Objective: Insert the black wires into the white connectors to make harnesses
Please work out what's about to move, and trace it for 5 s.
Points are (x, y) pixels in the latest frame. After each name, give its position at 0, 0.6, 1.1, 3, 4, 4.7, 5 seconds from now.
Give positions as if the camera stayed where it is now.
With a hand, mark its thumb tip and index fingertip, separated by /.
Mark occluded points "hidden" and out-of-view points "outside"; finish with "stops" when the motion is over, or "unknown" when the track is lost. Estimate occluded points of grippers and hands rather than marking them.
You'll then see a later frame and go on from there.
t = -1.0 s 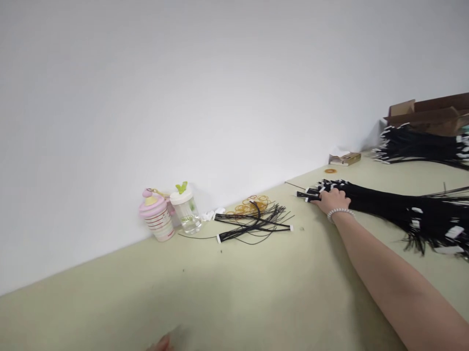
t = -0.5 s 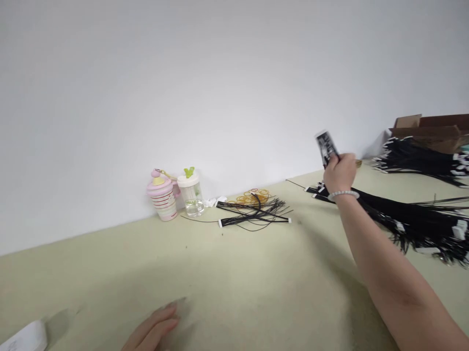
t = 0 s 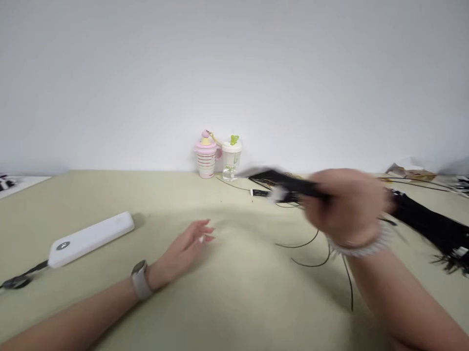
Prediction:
black wire harness with white connectors: (322, 198) (277, 258) (288, 252) (277, 274) (263, 251) (285, 306) (286, 304)
black wire harness with white connectors: (311, 187) (254, 249) (259, 243) (249, 250) stops
left hand: (204, 236)/(209, 224) (198, 238)/(201, 242) (204, 285)/(215, 248) (209, 266)/(226, 260) (210, 257)/(207, 268) (218, 283)/(213, 310) (217, 282)/(213, 310)
right hand: (287, 186)/(298, 195) (226, 241)/(224, 240) (245, 246)/(237, 231) (239, 287)/(229, 267) (295, 259)/(293, 249) (237, 290)/(243, 302) (238, 289)/(236, 287)

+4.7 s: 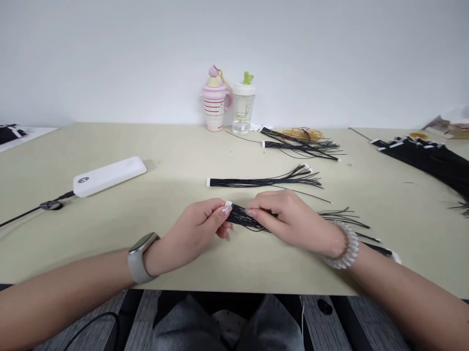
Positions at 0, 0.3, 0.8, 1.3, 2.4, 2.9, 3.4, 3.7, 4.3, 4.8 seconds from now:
black wire harness with white connectors: (300, 224) (301, 223) (307, 233) (309, 235) (267, 187) (255, 170) (272, 180) (273, 199) (268, 191) (259, 179)
left hand: (232, 206)/(227, 229) (231, 206)/(227, 230) (234, 214)/(228, 238) (235, 218)/(228, 242) (203, 170)/(200, 192) (191, 157)/(190, 174) (211, 180)/(209, 186) (227, 226)/(222, 203) (218, 211)/(208, 215) (213, 186)/(205, 195)
right hand: (251, 212)/(256, 224) (252, 213)/(249, 215) (248, 218)/(251, 228) (244, 221)/(245, 228) (296, 169)/(293, 173) (323, 149)/(331, 152) (356, 142)/(355, 143) (340, 143)/(343, 148) (353, 142)/(352, 150) (335, 147)/(310, 135)

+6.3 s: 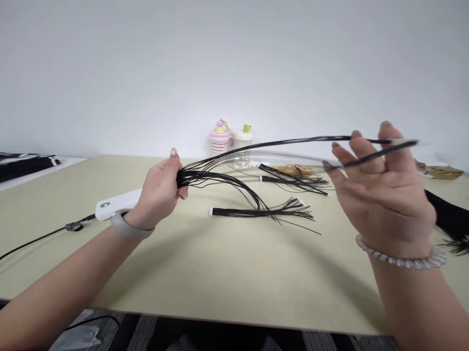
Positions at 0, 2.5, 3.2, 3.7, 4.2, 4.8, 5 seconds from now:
black wire harness with white connectors: (245, 171) (250, 240) (262, 257) (264, 266) (262, 276) stops
left hand: (179, 151)/(183, 176) (207, 195)/(208, 214) (218, 205)/(215, 226) (222, 218)/(219, 237) (227, 233)/(222, 247) (228, 229)/(222, 246) (228, 227)/(221, 244)
right hand: (350, 185)/(390, 129) (295, 242)/(286, 240) (274, 261)/(291, 259) (242, 251)/(245, 263) (236, 256)/(249, 266) (234, 256)/(248, 266) (234, 254)/(246, 269)

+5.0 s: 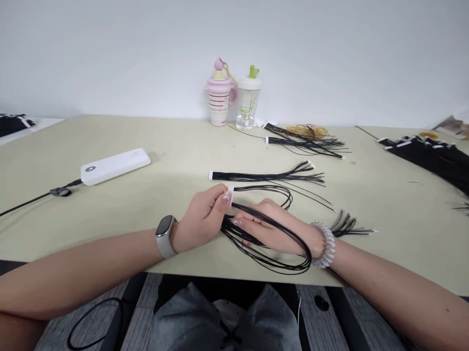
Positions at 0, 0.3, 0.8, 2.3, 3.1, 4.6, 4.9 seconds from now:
black wire harness with white connectors: (270, 246) (271, 247) (272, 233) (267, 235) (266, 239) (266, 247) (265, 243)
left hand: (230, 194)/(222, 212) (229, 193)/(223, 211) (227, 182)/(223, 203) (229, 185)/(225, 205) (232, 191)/(226, 213) (239, 198)/(233, 219) (238, 194)/(228, 213)
right hand: (238, 222)/(251, 236) (238, 224)/(255, 233) (268, 213)/(273, 222) (259, 191)/(257, 196) (253, 195)/(253, 202) (252, 203)/(259, 212) (245, 204)/(254, 204)

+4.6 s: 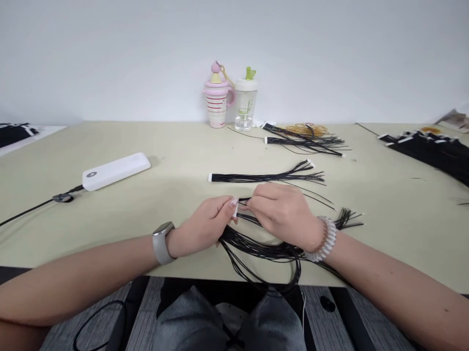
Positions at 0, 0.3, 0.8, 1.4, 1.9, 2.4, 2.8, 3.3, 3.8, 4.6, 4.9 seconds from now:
black wire harness with white connectors: (265, 249) (264, 244) (261, 209) (268, 237) (271, 244) (270, 234) (270, 231) (266, 234) (266, 239) (265, 243) (267, 238)
left hand: (237, 199)/(232, 221) (236, 195)/(227, 214) (205, 163)/(207, 188) (222, 178)/(221, 201) (226, 185)/(224, 206) (226, 182)/(224, 203) (226, 183)/(224, 204) (227, 186)/(225, 207) (230, 190)/(227, 212) (233, 198)/(228, 218) (236, 195)/(228, 212)
right hand: (250, 204)/(258, 213) (244, 206)/(253, 205) (270, 184)/(304, 182) (246, 218)/(261, 231) (238, 219)/(248, 231) (271, 190)/(271, 195) (349, 124)/(347, 107) (257, 189)/(263, 199) (249, 194)/(255, 203) (247, 200)/(249, 205) (248, 195)/(251, 203)

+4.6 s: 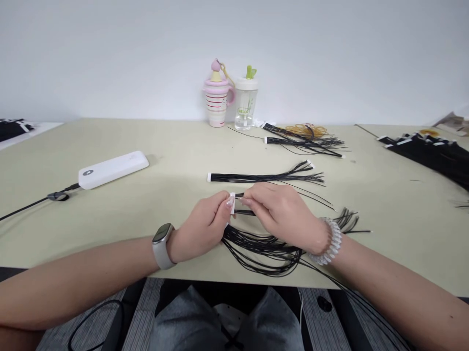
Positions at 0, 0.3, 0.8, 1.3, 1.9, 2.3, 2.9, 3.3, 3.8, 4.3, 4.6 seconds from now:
black wire harness with white connectors: (265, 245) (268, 239) (259, 227) (257, 212) (269, 241) (269, 242) (268, 228) (264, 228) (263, 235) (263, 236) (264, 243)
left hand: (233, 199)/(229, 219) (237, 196)/(228, 213) (225, 180)/(219, 200) (205, 166)/(208, 192) (219, 182)/(221, 204) (220, 180)/(221, 203) (220, 176)/(217, 202) (222, 181)/(217, 204) (225, 185)/(219, 207) (226, 184)/(221, 207) (231, 188)/(227, 210)
right hand: (247, 201)/(249, 206) (249, 196)/(251, 204) (253, 191)/(257, 177) (269, 214)/(302, 215) (237, 221)/(246, 241) (239, 219)/(249, 230) (319, 143)/(315, 138) (281, 165)/(278, 160) (255, 196)/(254, 203) (255, 197)/(254, 205) (250, 201)/(251, 209)

